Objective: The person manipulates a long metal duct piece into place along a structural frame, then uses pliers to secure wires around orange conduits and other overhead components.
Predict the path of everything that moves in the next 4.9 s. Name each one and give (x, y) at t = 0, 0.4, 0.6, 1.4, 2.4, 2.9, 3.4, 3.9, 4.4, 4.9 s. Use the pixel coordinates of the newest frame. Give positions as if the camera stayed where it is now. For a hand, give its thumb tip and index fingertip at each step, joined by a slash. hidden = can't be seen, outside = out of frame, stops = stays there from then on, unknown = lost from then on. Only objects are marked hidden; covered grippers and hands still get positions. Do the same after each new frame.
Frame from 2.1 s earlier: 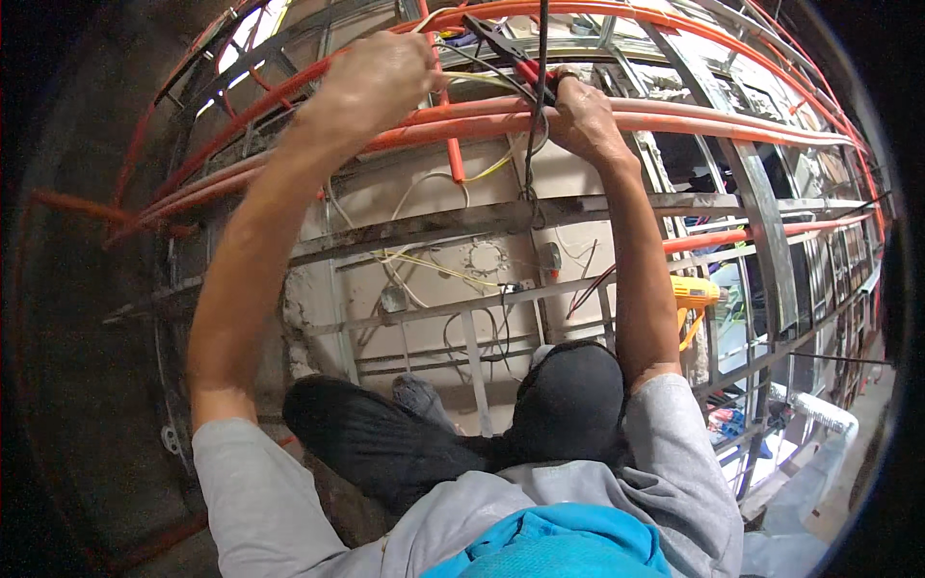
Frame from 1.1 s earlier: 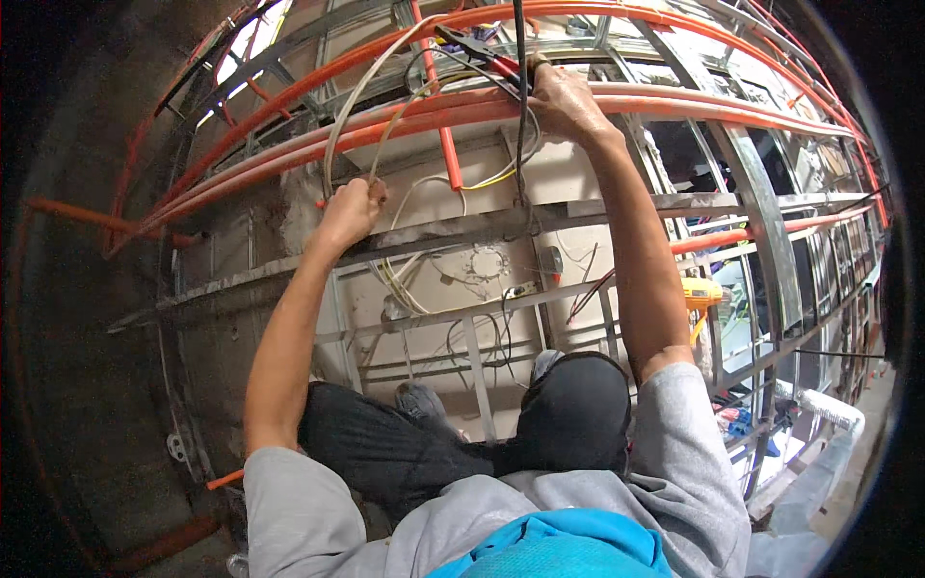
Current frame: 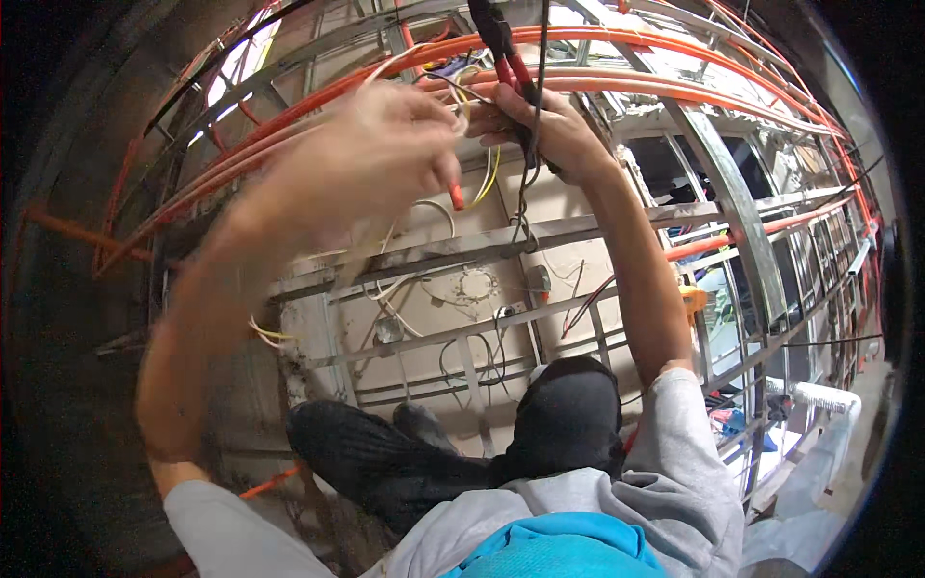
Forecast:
red-handled pliers: (503, 51) (559, 48) (569, 23) hidden (649, 415) (659, 421) (658, 415) (658, 414) (736, 399) hidden
yellow and white wires: (460, 113) (505, 221) (482, 220) (416, 86) (447, 154) (483, 198) (478, 200) (478, 198) (487, 198) (553, 158)
left hand: (453, 141)/(454, 143) (525, 190)/(533, 176) (461, 259)/(469, 237) (332, 77)/(345, 65) (426, 188)/(440, 176) (448, 221)/(453, 206) (450, 220)/(452, 205) (450, 220)/(454, 207) (461, 220)/(465, 203) (507, 219)/(518, 204)
right hand: (505, 95)/(491, 104) (525, 90)/(522, 93) (530, 50)/(531, 56) (661, 146)/(664, 161) (635, 435)/(648, 438) (642, 418)/(656, 426) (643, 411)/(656, 422) (645, 411)/(659, 419) (733, 395)/(747, 396) (565, 120)/(577, 114)

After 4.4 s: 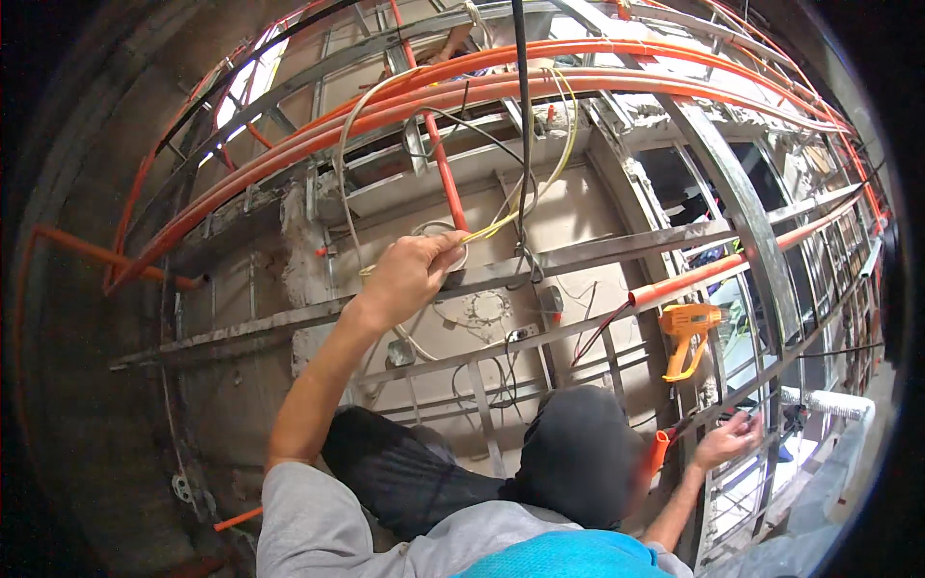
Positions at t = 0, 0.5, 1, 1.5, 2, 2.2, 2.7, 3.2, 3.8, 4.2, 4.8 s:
yellow and white wires: (494, 227) (559, 184) (664, 160) (790, 207) (839, 192) (830, 190) (792, 206) (684, 169) stops
straight orange conduit: (438, 147) (438, 147) (438, 147) (446, 140) (443, 139) (441, 141) (439, 151) (438, 162) (449, 165) (446, 147) (448, 136)
left hand: (467, 252)/(471, 234) (514, 249)/(526, 233) (465, 201)/(464, 193) (473, 174)/(473, 174) (473, 182)/(474, 188) (469, 180)/(469, 188) (464, 185)/(464, 191) (379, 113)/(355, 107) (393, 123)/(379, 125) (391, 126)/(378, 125) (411, 75)/(383, 85)
right hand: (746, 417)/(760, 417) (571, 146)/(583, 137) (733, 170)/(734, 163) (821, 178)/(809, 177) (805, 172)/(792, 169) (797, 167)/(782, 161) (778, 157)/(757, 154) (719, 178)/(709, 161) (444, 139)/(443, 164) (441, 101)/(428, 121) (440, 93)/(430, 102)

